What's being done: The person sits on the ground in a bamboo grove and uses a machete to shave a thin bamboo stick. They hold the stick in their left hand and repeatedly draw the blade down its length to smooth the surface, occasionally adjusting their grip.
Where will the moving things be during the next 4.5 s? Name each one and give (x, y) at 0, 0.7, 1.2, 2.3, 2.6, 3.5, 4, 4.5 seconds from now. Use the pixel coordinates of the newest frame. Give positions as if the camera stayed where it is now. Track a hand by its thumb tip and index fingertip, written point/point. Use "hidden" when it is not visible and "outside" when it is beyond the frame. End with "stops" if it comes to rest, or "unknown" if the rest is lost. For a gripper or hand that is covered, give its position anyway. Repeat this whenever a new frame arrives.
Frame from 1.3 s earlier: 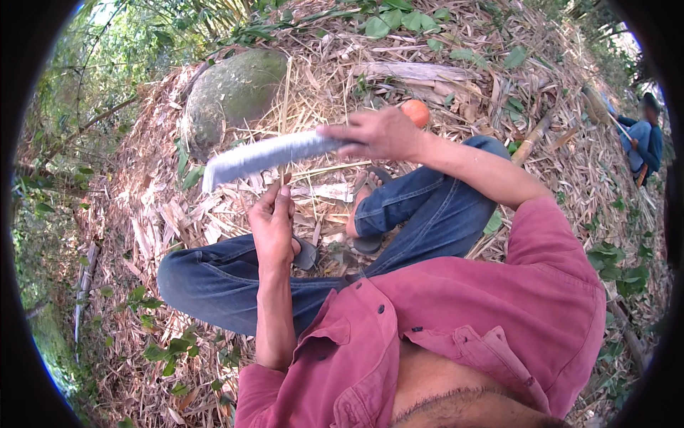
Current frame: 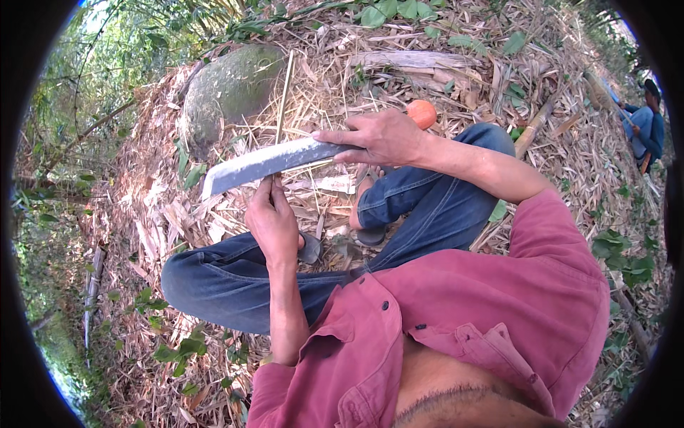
machete with orange handle: (305, 152) (340, 39) (315, 94) (307, 128) (315, 111) (315, 119) (333, 87) (357, 49)
thin bamboo stick: (280, 126) (267, 150) (273, 153) (270, 120) (268, 135) (260, 149) (265, 158) (262, 163)
left hand: (276, 182)/(273, 178) (270, 217)/(270, 213) (266, 212)/(267, 209) (254, 195)/(248, 186) (253, 198)/(248, 187) (243, 218)/(236, 205) (244, 228)/(237, 215) (245, 228)/(238, 220)
right hand: (340, 160)/(316, 133) (362, 68)/(358, 51) (341, 115)/(324, 92) (339, 138)/(318, 114) (344, 123)/(325, 98) (344, 131)/(327, 108) (359, 96)/(352, 78) (375, 69)/(369, 51)

